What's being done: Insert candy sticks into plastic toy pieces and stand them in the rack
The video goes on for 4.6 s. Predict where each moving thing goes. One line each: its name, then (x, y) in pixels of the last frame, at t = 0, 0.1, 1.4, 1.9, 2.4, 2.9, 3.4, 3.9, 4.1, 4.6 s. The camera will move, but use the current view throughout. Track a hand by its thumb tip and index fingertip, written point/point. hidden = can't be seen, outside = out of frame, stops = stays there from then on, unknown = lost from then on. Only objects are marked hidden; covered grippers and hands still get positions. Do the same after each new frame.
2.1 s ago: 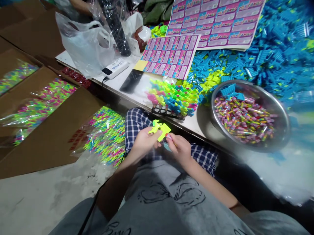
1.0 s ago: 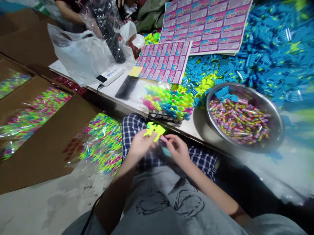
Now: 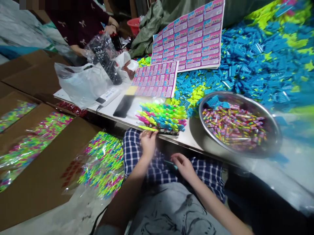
left hand: (157, 132)/(157, 131) (157, 132)/(158, 133) (158, 128)/(158, 126) (158, 127)/(158, 126) (157, 127)/(157, 126) (155, 130)/(157, 128) (160, 129)/(160, 126) stops
right hand: (174, 158)/(171, 158) (175, 159)/(172, 158) (217, 137)/(213, 137) (220, 136)/(217, 137) (228, 144)/(223, 146) (225, 142)/(224, 148) (225, 142)/(224, 145) (228, 142)/(225, 138) (229, 141)/(227, 135) (229, 140)/(228, 136)

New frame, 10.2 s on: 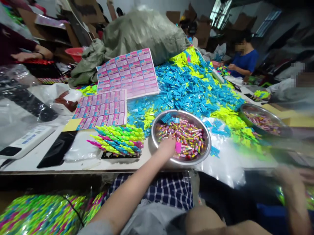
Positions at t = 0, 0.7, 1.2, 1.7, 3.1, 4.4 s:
pink plastic toy piece: (178, 148) (174, 143) (155, 149) (161, 154) (161, 167) (148, 168)
candy stick with pink label: hidden hidden (176, 156) (173, 162) (171, 174) (159, 178)
left hand: (173, 150)/(175, 145) (172, 148)/(173, 136) (157, 153)/(148, 141) (165, 157)/(159, 146) (166, 170)/(162, 165) (149, 156)/(154, 152)

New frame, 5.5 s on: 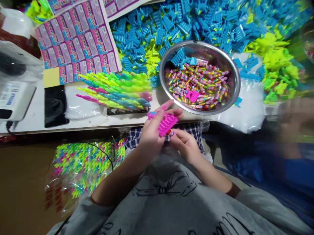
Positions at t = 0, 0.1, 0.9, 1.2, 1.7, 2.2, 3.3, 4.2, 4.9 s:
pink plastic toy piece: (166, 123) (167, 123) (164, 124) (162, 124) (163, 124) (163, 127) (173, 125) (112, 134) (99, 115)
candy stick with pink label: (172, 134) (172, 134) (175, 138) (174, 136) (175, 134) (176, 139) (183, 130) (133, 134) hidden
left hand: (162, 108)/(171, 102) (164, 109)/(173, 103) (169, 112)/(173, 106) (162, 113)/(168, 107) (160, 113)/(168, 105) (161, 116)/(167, 109) unknown
right hand: (171, 138)/(165, 134) (172, 138)/(164, 135) (171, 139)/(166, 143) (166, 136)/(170, 118) (167, 136)/(168, 116) (169, 140)/(169, 120) (178, 130)/(179, 118) (148, 132)/(143, 140) (150, 138)/(147, 141)

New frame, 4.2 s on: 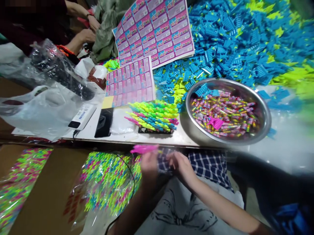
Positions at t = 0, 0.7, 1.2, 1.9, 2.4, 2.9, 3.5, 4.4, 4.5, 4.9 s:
pink plastic toy piece: (144, 149) (134, 131) (138, 125) (136, 125) hidden hidden hidden hidden hidden hidden
pink plastic toy piece: (216, 123) (216, 123) (216, 123) (216, 123) (216, 123) (213, 121) (209, 118) (204, 139) (202, 140) (196, 142)
candy stick with pink label: hidden hidden hidden hidden hidden hidden hidden (248, 127) (232, 133) (218, 142)
left hand: (155, 150)/(159, 149) (141, 133)/(142, 134) (144, 131)/(146, 128) (145, 131)/(147, 128) (145, 141)/(142, 136) (219, 124)/(223, 116) (216, 117)/(203, 110) (215, 140)/(206, 134) (212, 140)/(205, 135) (205, 143)/(200, 140)
right hand: (174, 152)/(169, 159) (174, 158)/(171, 161) (173, 159)/(169, 160) (200, 168)/(191, 164) (228, 127)/(227, 122) (227, 123)/(224, 121) (252, 113)/(251, 107) (250, 119)/(246, 124) (234, 127)/(231, 129) (214, 141)/(213, 142)

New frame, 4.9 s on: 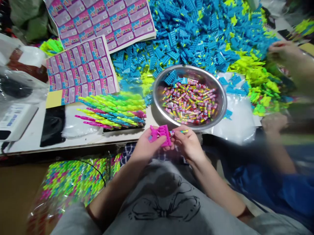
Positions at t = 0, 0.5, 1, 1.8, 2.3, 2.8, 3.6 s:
pink plastic toy piece: (161, 135) (153, 139) (157, 148) (165, 157) (162, 149) (164, 150) (167, 153)
candy stick with pink label: (180, 132) (168, 139) (178, 149) (187, 156) (182, 151) (178, 149) (186, 153)
left hand: (167, 136)/(164, 132) (158, 140)/(158, 138) (163, 152)/(162, 148) (172, 162)/(163, 160) (164, 150)/(163, 148) (169, 150)/(169, 146) (175, 157)/(170, 151)
right hand: (175, 132)/(175, 132) (168, 137)/(165, 139) (173, 151)/(172, 147) (183, 159)/(180, 157) (177, 151)/(178, 149) (178, 151)/(177, 145) (180, 156)/(182, 152)

